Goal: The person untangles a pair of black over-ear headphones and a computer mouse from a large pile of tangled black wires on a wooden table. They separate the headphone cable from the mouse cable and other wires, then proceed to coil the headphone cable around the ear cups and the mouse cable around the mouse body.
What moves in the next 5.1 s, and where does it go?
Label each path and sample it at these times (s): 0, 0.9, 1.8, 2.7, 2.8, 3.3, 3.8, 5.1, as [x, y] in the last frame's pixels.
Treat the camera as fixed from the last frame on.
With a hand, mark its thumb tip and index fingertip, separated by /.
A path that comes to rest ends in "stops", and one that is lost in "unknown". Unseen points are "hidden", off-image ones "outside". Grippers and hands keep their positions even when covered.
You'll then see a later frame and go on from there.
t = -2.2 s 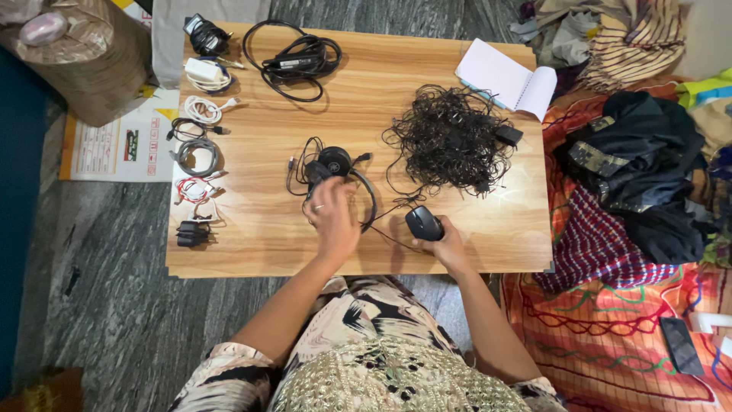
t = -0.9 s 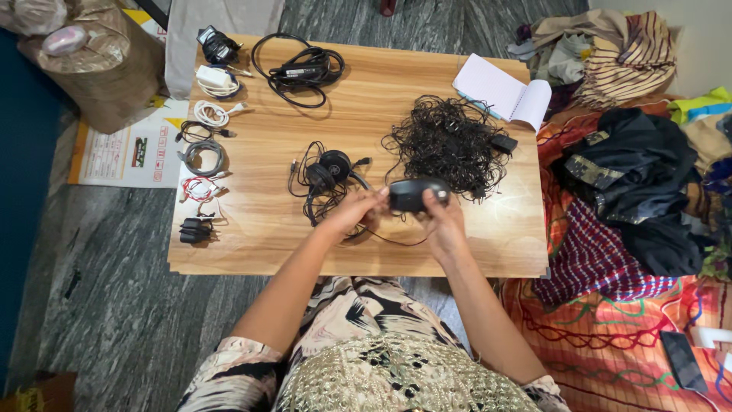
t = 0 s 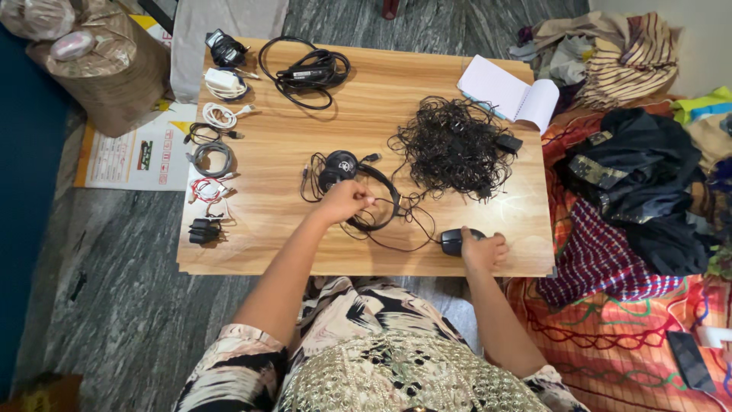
black wired computer mouse: [461, 241] [458, 241] [458, 241] [458, 241] [458, 241] [433, 231] [421, 236] [411, 228]
left hand: [373, 202]/[372, 201] [364, 224]/[367, 232] [347, 220]/[343, 216] [336, 217]/[339, 222] [332, 216]/[336, 224] [306, 210]/[310, 207] [330, 207]/[335, 210] [340, 202]/[338, 204]
right hand: [465, 230]/[499, 232] [371, 233]/[378, 206] [380, 219]/[381, 217] [352, 221]/[358, 219] [348, 232]/[356, 221] [365, 236]/[372, 219] [337, 238]/[333, 212] [355, 217]/[360, 199]

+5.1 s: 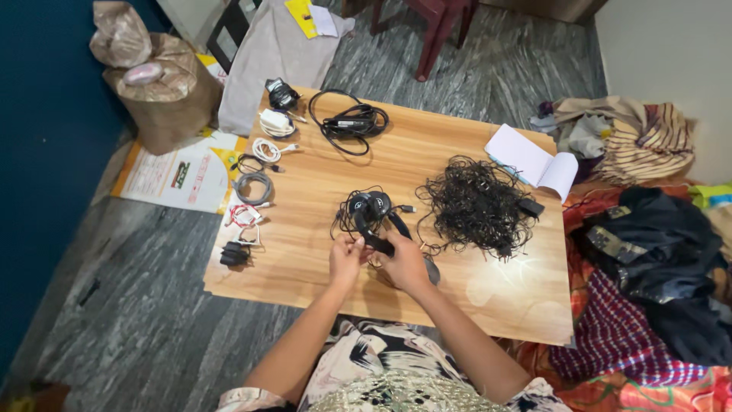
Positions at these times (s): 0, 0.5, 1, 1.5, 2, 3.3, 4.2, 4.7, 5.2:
black wired computer mouse: [430, 270] [399, 272] [398, 263] [390, 263] [396, 263] [366, 240] [392, 242] [375, 248] [350, 243]
black over-ear headphones: [374, 219] [379, 210] [371, 212] [370, 211] [369, 211] [356, 211] [353, 220] [360, 219] [374, 217]
left hand: [360, 239]/[358, 240] [340, 231]/[345, 232] [368, 234]/[372, 241] [354, 234]/[363, 240] [361, 233]/[368, 240] [383, 240]/[366, 239] [333, 258]/[325, 271] [337, 253]/[328, 257] [374, 250]/[367, 250]
right hand: [376, 255]/[382, 238] [383, 247]/[392, 238] [394, 239]/[392, 230] [391, 271]/[400, 251] [391, 275]/[399, 251] [409, 262]/[415, 264] [387, 253]/[392, 231] [373, 260]/[378, 236] [378, 246]/[371, 235]

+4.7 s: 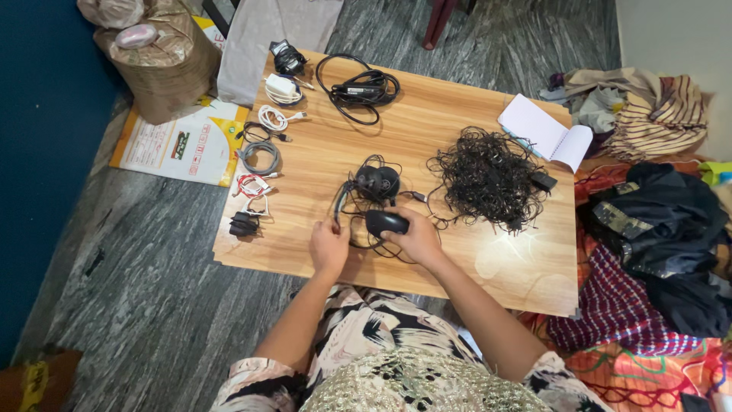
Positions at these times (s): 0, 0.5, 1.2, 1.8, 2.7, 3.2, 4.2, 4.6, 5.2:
black wired computer mouse: [387, 223] [361, 217] [382, 207] [368, 184] [492, 217] [499, 237] [479, 245] [464, 250] [464, 250]
black over-ear headphones: [369, 193] [385, 191] [391, 190] [381, 202] [388, 216] [382, 204] [377, 202] [375, 200] [383, 204]
left hand: [345, 227]/[336, 231] [385, 225]/[377, 224] [375, 212]/[343, 201] [346, 186]/[329, 161] [425, 170]/[433, 165] [388, 230]/[380, 222] [367, 225]/[364, 218] [367, 223]/[359, 222] [383, 241]/[374, 236]
right hand: [383, 236]/[388, 211] [388, 221]/[380, 210] [383, 219]/[379, 200] [384, 253]/[371, 240] [427, 212]/[434, 188] [476, 233]/[489, 231] [412, 232]/[422, 216] [393, 244]/[393, 237] [396, 228]/[385, 226]

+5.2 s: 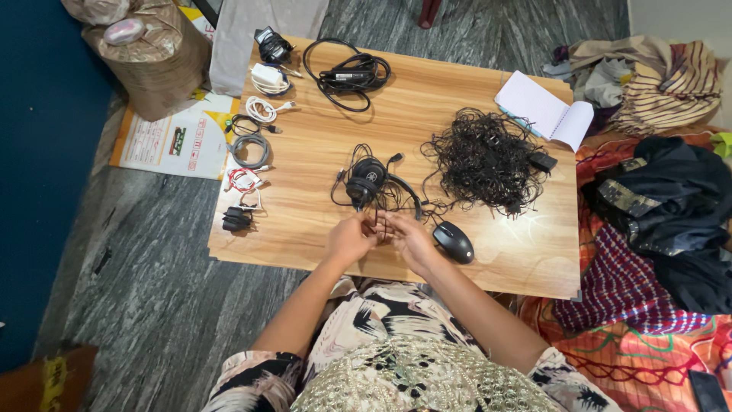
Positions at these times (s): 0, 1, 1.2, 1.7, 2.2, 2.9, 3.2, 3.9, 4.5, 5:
black wired computer mouse: [453, 241] [453, 241] [453, 241] [449, 233] [459, 228] [423, 196] [359, 222] [341, 250] [331, 246] [331, 246]
left hand: [380, 233]/[372, 228] [353, 202]/[345, 186] [398, 234]/[405, 232] [421, 242]/[424, 237] [428, 261]/[424, 232] [389, 216]/[376, 181] [346, 239]/[329, 206] [332, 270]/[331, 233] [357, 230]/[355, 214] [383, 219]/[385, 217]
right hand: [393, 219]/[383, 218] [425, 235]/[425, 225] [422, 236]/[422, 229] [445, 244]/[451, 241] [450, 241]/[452, 241] [458, 238]/[461, 238] [459, 235]/[464, 234] [444, 230]/[457, 216] [388, 250]/[392, 236] [423, 215]/[425, 217]

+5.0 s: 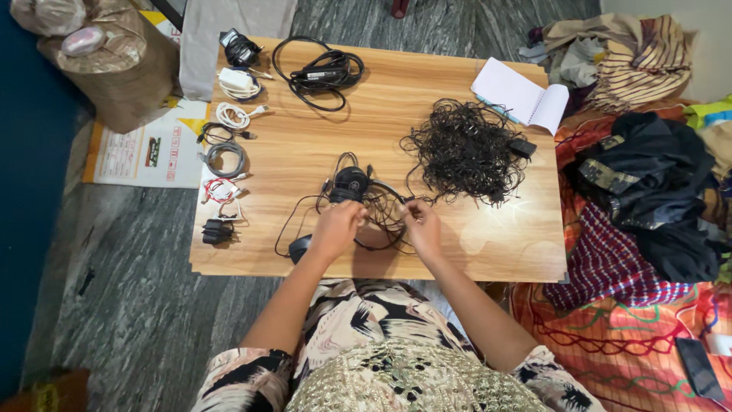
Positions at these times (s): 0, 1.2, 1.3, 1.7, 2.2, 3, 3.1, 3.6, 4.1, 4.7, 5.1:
black wired computer mouse: [304, 248] [304, 248] [304, 248] [304, 248] [304, 248] [304, 248] [304, 248] [349, 245] [356, 219] [427, 227] [429, 234]
left hand: [360, 215]/[362, 213] [371, 226]/[366, 231] [370, 228]/[368, 232] [354, 225]/[355, 228] [354, 219]/[354, 222] [344, 222]/[341, 225] [346, 221]/[342, 225] [343, 215]/[340, 220] [335, 233]/[329, 231] [341, 232]/[337, 214] [365, 232]/[366, 231]
right hand: [402, 208]/[404, 210] [374, 218]/[370, 219] [373, 219]/[371, 221] [415, 178]/[412, 183] [365, 225]/[360, 204] [412, 209]/[412, 199] [389, 225]/[383, 210] [362, 216]/[362, 215] [393, 199]/[388, 205] [433, 186]/[429, 194] [411, 212]/[417, 210]

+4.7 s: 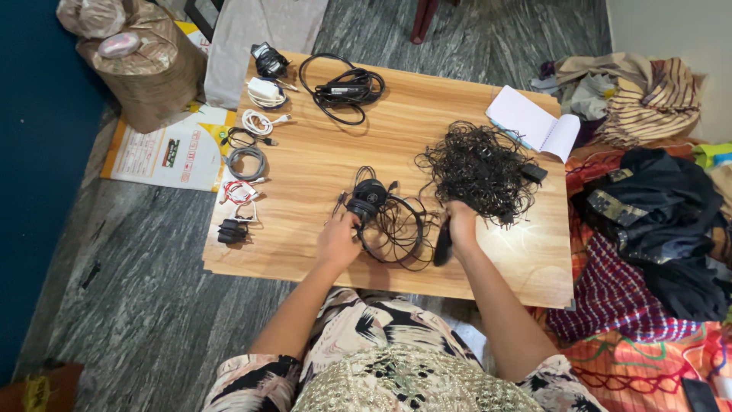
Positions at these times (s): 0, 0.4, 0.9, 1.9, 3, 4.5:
black wired computer mouse: [443, 243] [444, 249] [446, 258] stops
black over-ear headphones: [379, 214] [375, 213] [374, 211] [379, 206] [367, 208] [354, 221]
left hand: [357, 240]/[356, 222] [381, 243]/[381, 242] [360, 225]/[338, 215] [372, 230]/[375, 230] [372, 241]/[368, 233] [373, 236]/[367, 239]
right hand: [450, 203]/[445, 211] [426, 227]/[432, 226] [391, 226]/[395, 229] [387, 256]/[389, 250] [384, 233]/[387, 232] [382, 233]/[379, 235]

